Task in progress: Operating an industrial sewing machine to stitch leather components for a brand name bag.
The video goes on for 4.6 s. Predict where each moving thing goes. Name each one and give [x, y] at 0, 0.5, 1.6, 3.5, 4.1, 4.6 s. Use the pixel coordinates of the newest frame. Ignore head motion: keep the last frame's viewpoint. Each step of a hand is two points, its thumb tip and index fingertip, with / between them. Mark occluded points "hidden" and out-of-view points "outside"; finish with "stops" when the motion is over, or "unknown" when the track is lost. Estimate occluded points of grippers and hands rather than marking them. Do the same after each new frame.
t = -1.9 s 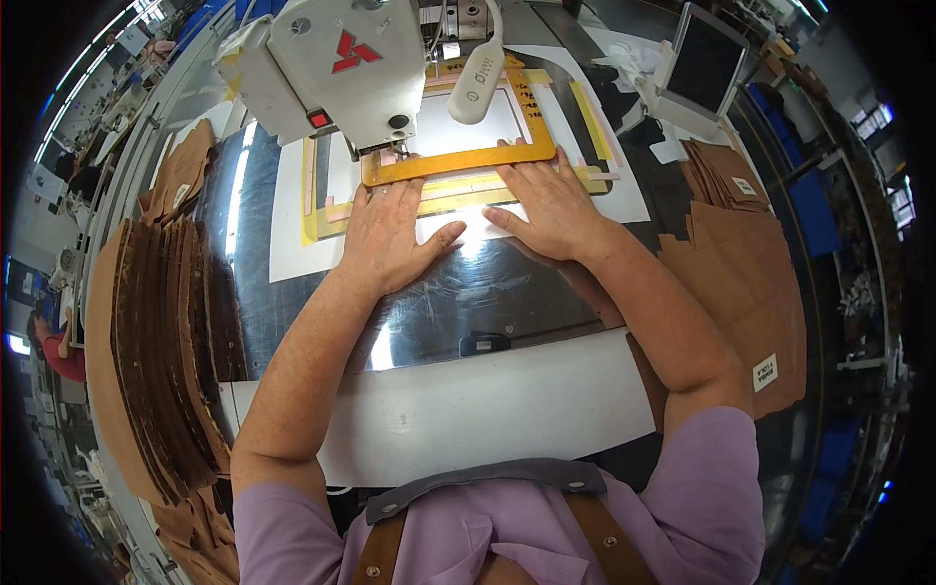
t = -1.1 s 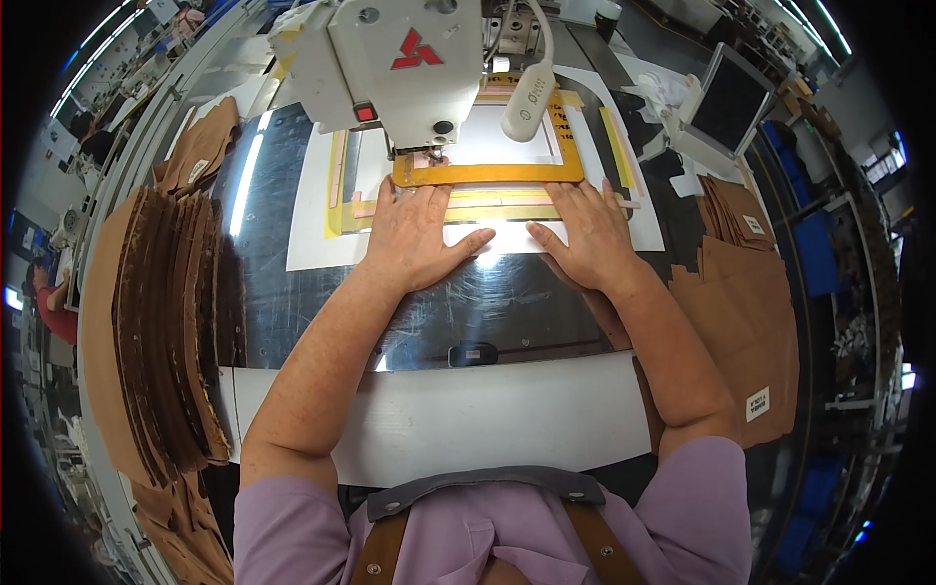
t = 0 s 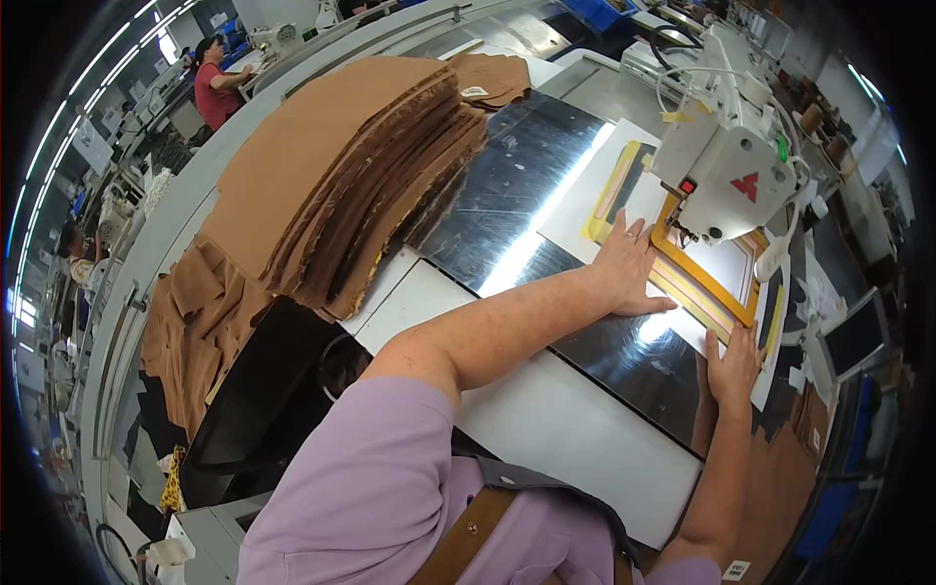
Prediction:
large brown fabric panel: [300, 154] [336, 134] [651, 426] [721, 284] [731, 274] [705, 255]
left hand: [668, 304]/[654, 235] [365, 103]/[358, 100] [686, 382]/[703, 349] [582, 167]/[587, 158] [597, 276]/[608, 222] [597, 290]/[606, 229]
right hand: [710, 335]/[739, 325] [755, 329]/[768, 323] [750, 356]/[728, 350] [776, 220]/[779, 222] [770, 341]/[780, 335] [739, 385]/[757, 357]

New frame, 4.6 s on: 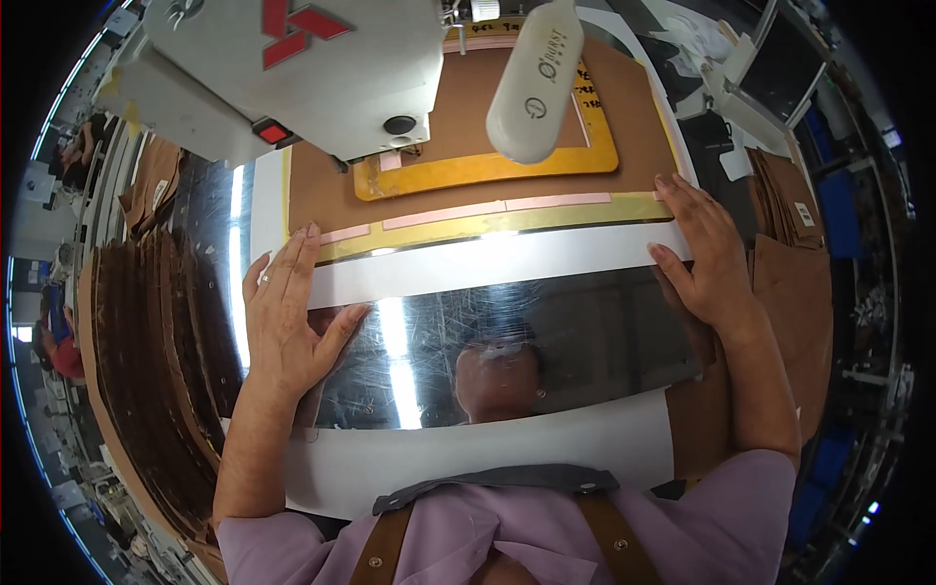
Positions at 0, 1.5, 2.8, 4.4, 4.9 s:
large brown fabric panel: [468, 124] [475, 129] [520, 122] [623, 169] [623, 169]
brown pocket piece with brand label: [791, 200] [791, 200] [791, 200] [561, 197] [511, 135]
left hand: [363, 306]/[313, 231] [354, 300]/[309, 235] [331, 288]/[302, 229] [341, 169]/[337, 165] [371, 92]/[364, 86]
right hand: [656, 246]/[660, 188] [665, 241]/[676, 186] [658, 237]/[679, 189] [549, 129]/[551, 131] [497, 81]/[504, 76]

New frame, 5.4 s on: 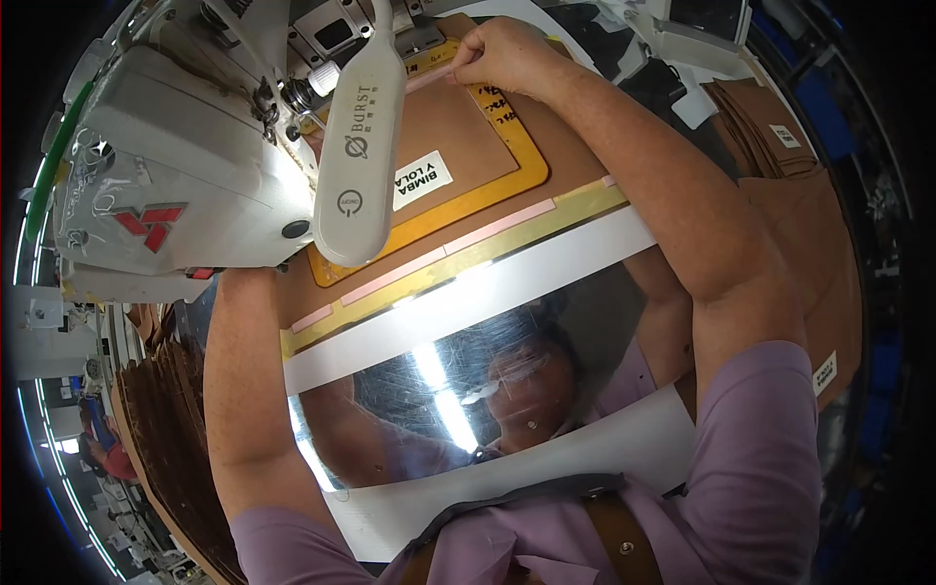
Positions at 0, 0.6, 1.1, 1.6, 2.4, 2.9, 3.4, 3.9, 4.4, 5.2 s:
large brown fabric panel: [567, 158] [567, 158] [567, 158] [567, 158] [567, 158] [567, 158] [567, 158] [567, 158] [567, 158] [561, 131]
brown pocket piece with brand label: [427, 149] [421, 150] [414, 145] [438, 97] [396, 203] [392, 201] [394, 199] [398, 186] [402, 182] [420, 232]
left hand: [294, 183]/[289, 172] [306, 183]/[301, 167] [317, 192]/[313, 172] [319, 202]/[315, 182] [368, 289]/[347, 239] [406, 308]/[383, 251] [421, 289]/[366, 225] [425, 278]/[367, 223] [421, 278]/[369, 226] [431, 363]/[387, 291]
right hand: [451, 84]/[460, 77] [445, 81]/[449, 72] [450, 74]/[458, 69] [340, 171]/[326, 145] [346, 179]/[338, 143] [352, 180]/[349, 140] [350, 180]/[358, 145] [366, 172]/[338, 128] [359, 159]/[354, 125] [379, 196]/[375, 178]

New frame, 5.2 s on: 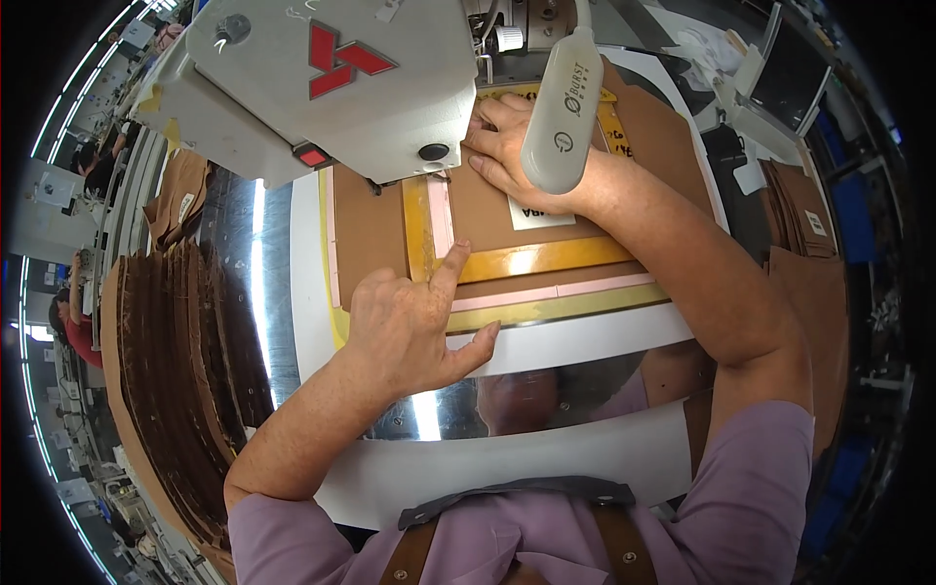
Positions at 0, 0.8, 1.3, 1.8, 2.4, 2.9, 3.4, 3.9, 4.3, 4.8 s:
large brown fabric panel: [651, 161] [677, 212] [672, 192] [677, 185] [646, 186] [610, 191] [523, 154] [525, 192] [525, 198] [524, 186]
brown pocket piece with brand label: [505, 205] [519, 255] [516, 242] [511, 238] [477, 242] [443, 246] [409, 260] [401, 263] [402, 262] [392, 249]
left hand: [481, 329]/[458, 249] [509, 323]/[489, 242] [497, 294]/[474, 213] [484, 296]/[472, 213] [449, 293]/[445, 213] [434, 287]/[416, 215] [463, 286]/[457, 205] [455, 286]/[455, 205] [455, 287]/[452, 208] [448, 265]/[450, 205]
right hand: [476, 160]/[472, 144] [486, 236]/[475, 192] [550, 255]/[553, 190] [557, 261]/[568, 185] [523, 269]/[539, 187] [483, 278]/[495, 192] [475, 274]/[471, 202] [493, 356]/[485, 316] [493, 366]/[480, 319] [486, 353]/[472, 297]

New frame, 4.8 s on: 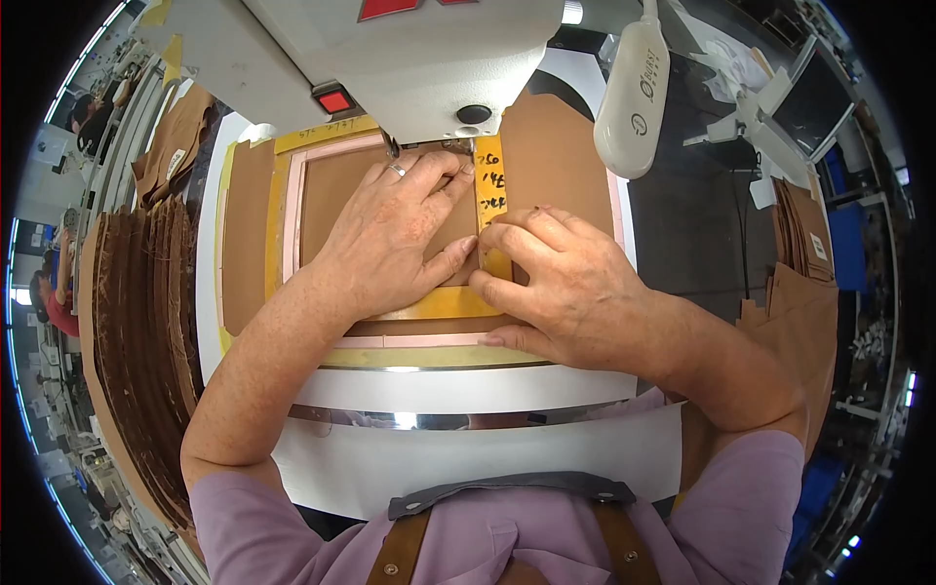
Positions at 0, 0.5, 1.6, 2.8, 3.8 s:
large brown fabric panel: [553, 168] [547, 131] [543, 94] [537, 112] [788, 383]
brown pocket piece with brand label: [392, 222] [399, 173] [397, 141] [523, 93] [791, 407]
left hand: [457, 243]/[465, 180] [434, 253]/[453, 198] [419, 191]/[414, 150] [363, 166]/[362, 155] [650, 490]/[657, 481]
right hand: [492, 340]/[484, 280] [488, 284]/[480, 227] [501, 204]/[498, 140] [658, 148]/[662, 150] [854, 376]/[859, 371]

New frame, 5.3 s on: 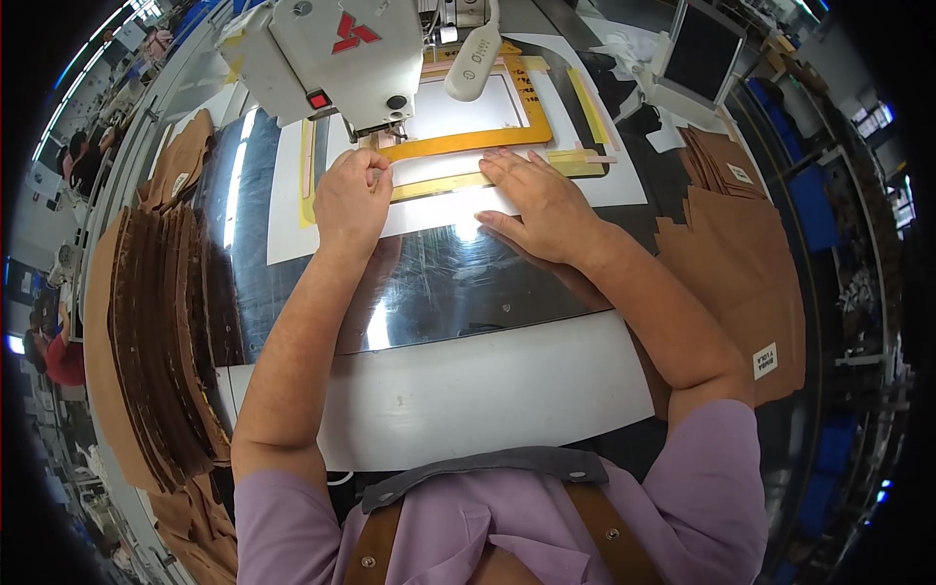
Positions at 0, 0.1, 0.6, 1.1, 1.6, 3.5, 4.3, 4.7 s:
large brown fabric panel: [99, 322] [99, 322] [99, 322] [99, 322] [99, 322] [411, 331] [486, 361] [450, 352]
left hand: [393, 176]/[382, 176] [401, 190]/[396, 179] [468, 219]/[420, 163] [466, 213]/[410, 164] [463, 195]/[402, 163] [505, 362]/[510, 320] [324, 343]/[318, 300] [316, 347]/[317, 318]
right hand: [482, 217]/[488, 167] [476, 220]/[486, 162] [474, 213]/[495, 155] [474, 209]/[498, 152] [483, 201]/[502, 149] [536, 161]/[505, 163] [596, 392]/[572, 260] [489, 343]/[439, 238]

